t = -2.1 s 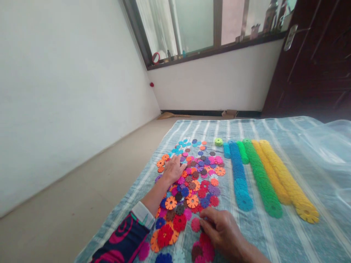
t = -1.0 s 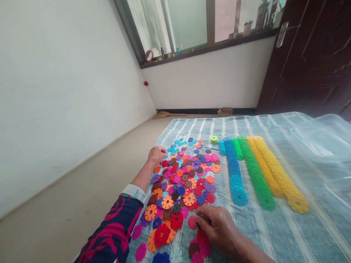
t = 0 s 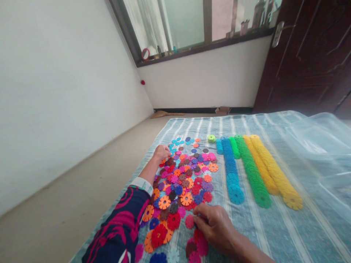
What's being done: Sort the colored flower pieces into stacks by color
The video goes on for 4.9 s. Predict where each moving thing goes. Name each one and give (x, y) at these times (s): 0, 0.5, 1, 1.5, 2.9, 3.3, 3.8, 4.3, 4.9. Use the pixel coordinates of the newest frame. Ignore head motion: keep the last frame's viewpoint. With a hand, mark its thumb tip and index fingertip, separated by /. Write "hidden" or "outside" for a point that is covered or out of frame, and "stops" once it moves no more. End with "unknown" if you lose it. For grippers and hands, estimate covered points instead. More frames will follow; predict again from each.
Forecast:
small light blue flower piece: (170, 152) (173, 149) (218, 149) (221, 151) stops
small light blue flower piece: hidden hidden hidden hidden hidden hidden (167, 151) (167, 151) (204, 147)
left hand: (170, 155)/(170, 153) (173, 151)/(173, 150) (215, 151)/(216, 150) (218, 152)/(218, 150) (166, 149)/(167, 149) (166, 151)/(167, 151) (168, 151)/(167, 151) (169, 151)/(167, 151) (202, 148)/(202, 149)
right hand: (196, 218)/(195, 224) (196, 217)/(194, 222) (195, 216)/(193, 219) (196, 216)/(193, 218) (196, 218)/(195, 223) (195, 218)/(194, 223) (195, 218)/(194, 223) (195, 217)/(193, 221) (195, 217)/(192, 216)

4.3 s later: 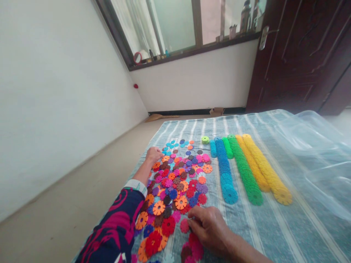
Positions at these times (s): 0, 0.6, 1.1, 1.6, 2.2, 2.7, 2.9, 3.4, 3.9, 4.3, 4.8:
small light blue flower piece: (162, 156) (197, 149) (214, 154) (214, 155) (214, 155) (214, 155) (214, 155) hidden hidden hidden hidden
small light blue flower piece: hidden (158, 157) (158, 157) (158, 157) (160, 155) (162, 154) (164, 148) (210, 152) (212, 155) (215, 157) (215, 157)
left hand: (163, 155)/(162, 155) (196, 150)/(196, 151) (211, 153)/(213, 154) (174, 149)/(175, 149) (163, 153)/(162, 154) (163, 153)/(162, 154) (164, 148)/(164, 149) (209, 154)/(209, 155) (209, 154)/(209, 154) (208, 161)/(207, 160) (197, 167)/(196, 168)

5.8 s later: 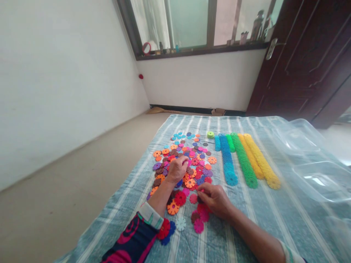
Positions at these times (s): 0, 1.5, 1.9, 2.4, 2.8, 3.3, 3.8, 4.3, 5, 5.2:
left hand: (186, 162)/(190, 162) (155, 161)/(157, 162) (157, 161)/(158, 161) (157, 158)/(157, 158) unknown
right hand: (199, 193)/(197, 196) (202, 188)/(203, 189) (204, 186)/(205, 186) (207, 186)/(207, 184) (206, 187)/(207, 185) (205, 189)/(207, 186) stops

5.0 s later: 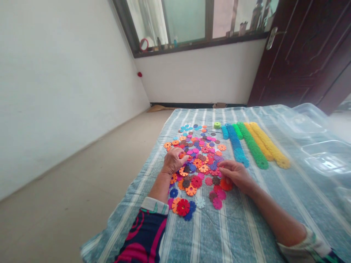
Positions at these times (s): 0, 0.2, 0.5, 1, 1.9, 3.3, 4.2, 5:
left hand: (187, 156)/(185, 155) (188, 158)/(187, 154) (185, 155)/(184, 155) (184, 155)/(183, 156) (169, 153)/(172, 152) (167, 149)/(166, 148) stops
right hand: (218, 169)/(217, 169) (218, 169)/(217, 169) (218, 169)/(218, 169) (218, 169)/(218, 169) (218, 169)/(218, 169) (220, 168)/(220, 168) (223, 165)/(222, 164) (225, 164)/(224, 164)

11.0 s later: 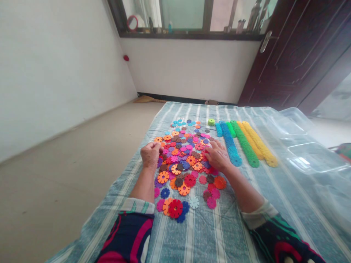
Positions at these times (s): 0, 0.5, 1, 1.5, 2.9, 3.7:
right hand: (205, 154)/(204, 152) (203, 156)/(204, 152) (203, 158)/(204, 155) (208, 153)/(205, 154) (197, 147)/(199, 146) (197, 145)/(200, 146)

